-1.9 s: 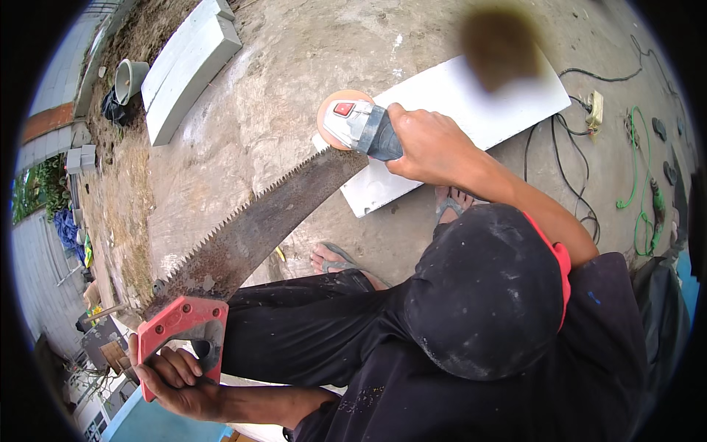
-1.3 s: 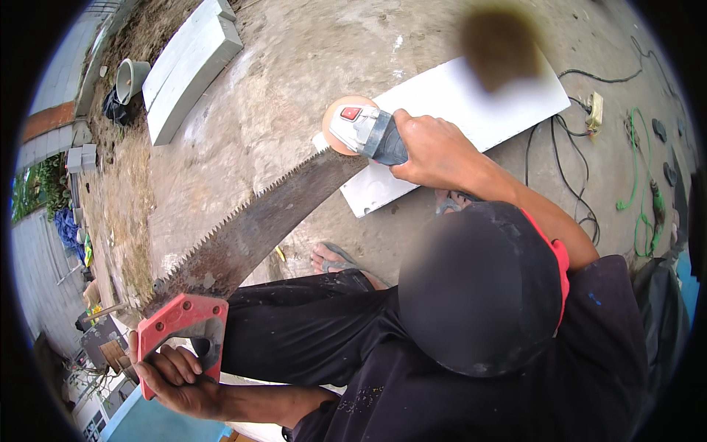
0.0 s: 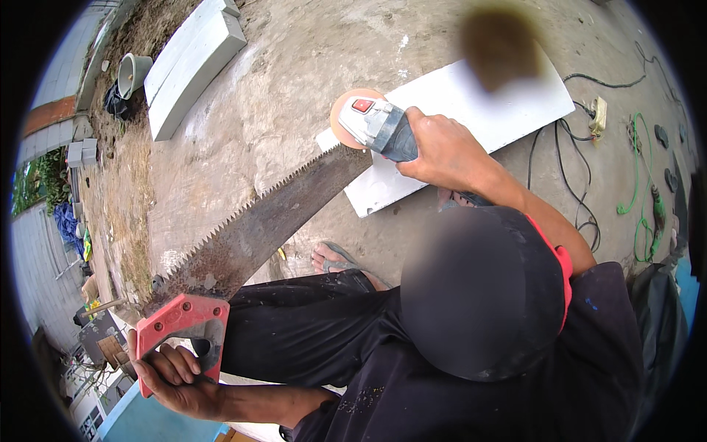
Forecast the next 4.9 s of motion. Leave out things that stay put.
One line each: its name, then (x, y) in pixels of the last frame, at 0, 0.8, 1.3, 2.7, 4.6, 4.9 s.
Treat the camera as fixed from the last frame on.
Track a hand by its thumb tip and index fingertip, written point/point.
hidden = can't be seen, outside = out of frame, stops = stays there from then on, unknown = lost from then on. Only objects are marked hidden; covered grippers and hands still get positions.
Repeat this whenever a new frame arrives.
blue-gray corded angle grinder: (395, 133) (386, 136) (378, 133) (382, 124) (382, 137) (382, 136)
left hand: (131, 365)/(128, 328) (130, 371)/(129, 332) (130, 370)/(125, 331) (126, 369)/(122, 332) (128, 370)/(129, 336) (126, 369)/(135, 343)
right hand: (407, 161)/(420, 134) (408, 160)/(412, 132) (400, 157)/(404, 129) (399, 147)/(408, 118) (402, 159)/(406, 131) (398, 158)/(404, 130)

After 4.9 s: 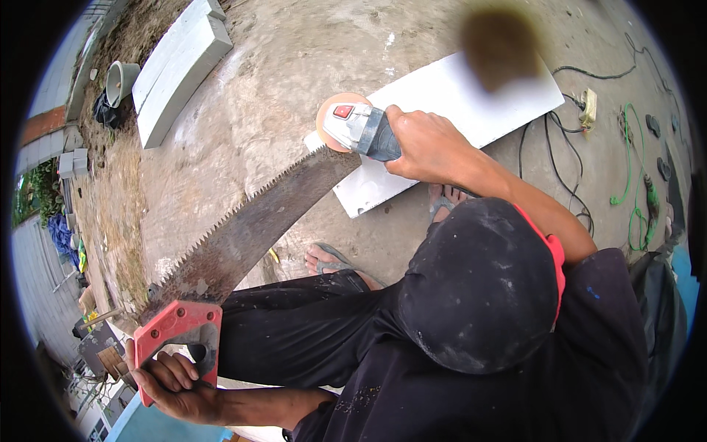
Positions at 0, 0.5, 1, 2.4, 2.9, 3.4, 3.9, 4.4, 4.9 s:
blue-gray corded angle grinder: (380, 135) (381, 123) (384, 134) (377, 133) (378, 134) (372, 127) (377, 107) (382, 127) (384, 131)
left hand: (131, 374)/(139, 348) (131, 372)/(128, 338) (132, 374)/(129, 338) (133, 375)/(140, 351) stops
right hand: (396, 157)/(402, 128) (397, 149)/(406, 122) (400, 160)/(408, 130) (401, 157)/(403, 128) (399, 159)/(403, 128) (396, 149)/(396, 119) (398, 133)/(401, 104) (404, 149)/(408, 122) (404, 152)/(409, 122)

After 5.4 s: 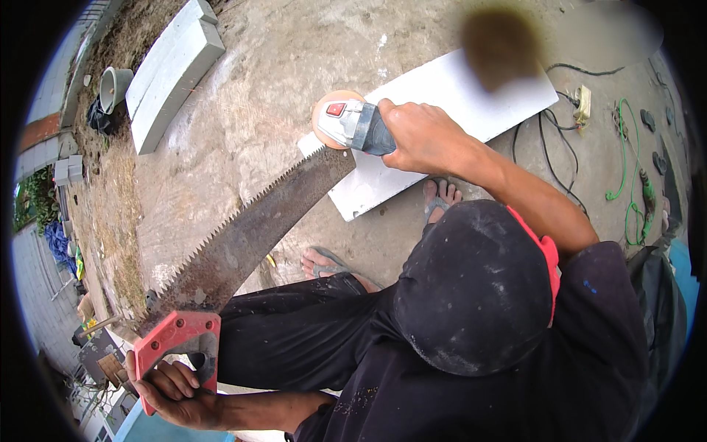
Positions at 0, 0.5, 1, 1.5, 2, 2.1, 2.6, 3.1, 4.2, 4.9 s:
hand saw with red handle: (230, 255) (198, 283) (198, 284) (192, 302) (181, 261) (174, 226) (273, 210) (250, 218) (187, 222) (216, 204)
blue-gray corded angle grinder: (372, 130) (368, 133) (368, 132) (367, 139) (408, 100) (438, 97) (466, 113) (484, 123) (486, 124) (476, 122)
left hand: (132, 385)/(131, 351) (148, 357)/(170, 359) (146, 350)/(175, 367) (142, 363)/(150, 348) (111, 334)/(112, 299) (102, 297)/(110, 271) (209, 292)/(226, 289) (197, 301)/(216, 296) (127, 320)/(147, 306) (130, 319)/(148, 314)
right hand: (396, 151)/(397, 121) (389, 159)/(394, 125) (386, 156)/(388, 122) (390, 156)/(393, 123) (393, 121)/(395, 95) (415, 110)/(421, 91) (456, 89)/(448, 102) (489, 88)/(466, 102) (486, 102)/(471, 111) (473, 102)/(462, 113)

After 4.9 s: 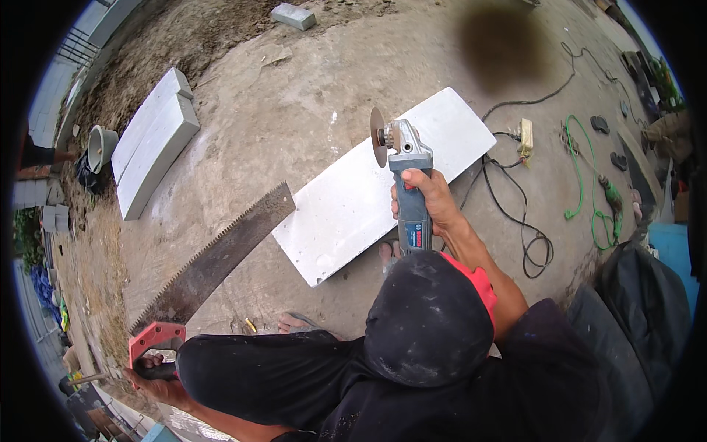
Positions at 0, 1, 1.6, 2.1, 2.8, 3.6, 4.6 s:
hand saw with red handle: (205, 274) (237, 274) (263, 259) stops
blue-gray corded angle grinder: (411, 188) (418, 186) (424, 166) (388, 166) (393, 164) (411, 158) (414, 163)
left hand: (126, 368)/(143, 366) (166, 373)/(174, 366) (164, 371)/(173, 367) (414, 207)/(404, 211) (413, 203)/(407, 206) (428, 209)/(409, 203) (433, 210)/(410, 207)
right hand: (404, 172)/(400, 181) (419, 161)/(407, 175) (433, 124)/(411, 135) (382, 121)/(366, 139) (388, 129)/(379, 149) (425, 135)/(397, 149) (433, 136)/(404, 147)

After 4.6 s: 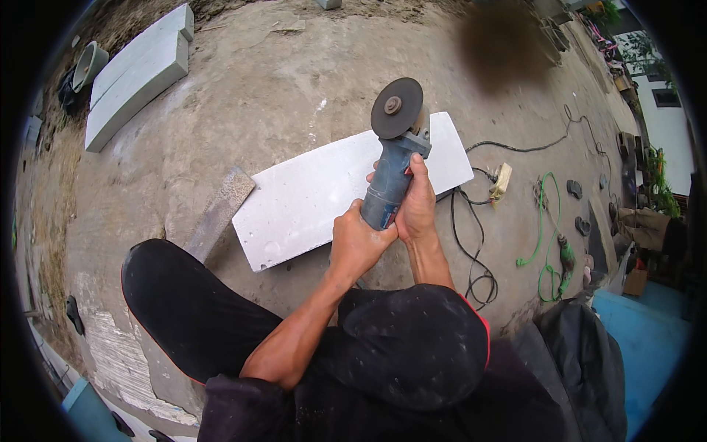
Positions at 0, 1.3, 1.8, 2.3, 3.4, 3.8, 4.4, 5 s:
hand saw with red handle: (205, 232) (205, 232) (205, 232) (205, 232) (212, 243) (178, 222) (255, 45) (388, 176)
blue-gray corded angle grinder: (391, 175) (495, 208) (531, 235) (513, 240) (509, 244) stops
left hand: (396, 225)/(373, 215) (436, 279)/(431, 259) (430, 299)/(395, 244) (439, 396)/(477, 353) (204, 288)/(197, 283) (165, 259)/(163, 265) (249, 48)/(253, 62) (291, 149)/(274, 151)
right hand: (419, 154)/(386, 156) (452, 232)/(444, 204) (509, 243)/(520, 253) (500, 245)/(514, 254) (500, 252)/(508, 262) (505, 254)/(519, 259) (285, 218)/(296, 155) (433, 247)/(435, 222)

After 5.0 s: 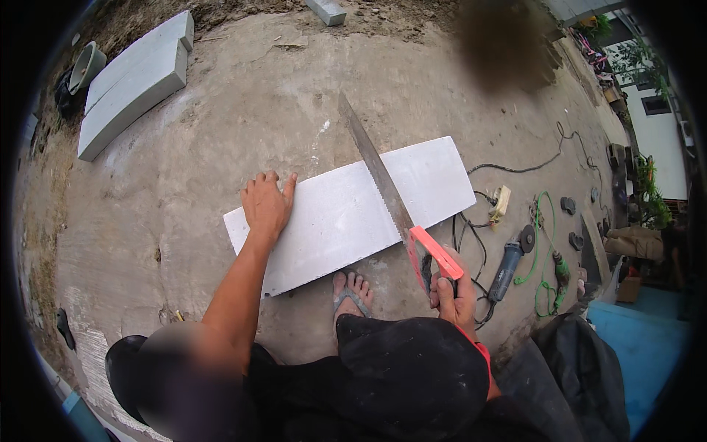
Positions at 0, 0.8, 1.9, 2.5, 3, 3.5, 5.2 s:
hand saw with red handle: (393, 203) (382, 188) (378, 180) (439, 85) (432, 122) (401, 177) (401, 177)
left hand: (295, 173)/(277, 174) (308, 186)/(287, 196) (310, 185)/(286, 197) (305, 183)/(285, 189) (304, 183)/(290, 192) (306, 190)/(292, 201) unknown
right hand: (444, 277)/(444, 252) (428, 247)/(429, 227) (419, 246)/(421, 228) (499, 208)/(477, 183) (477, 204)/(452, 211) (489, 257)/(486, 263) outside/(472, 438)

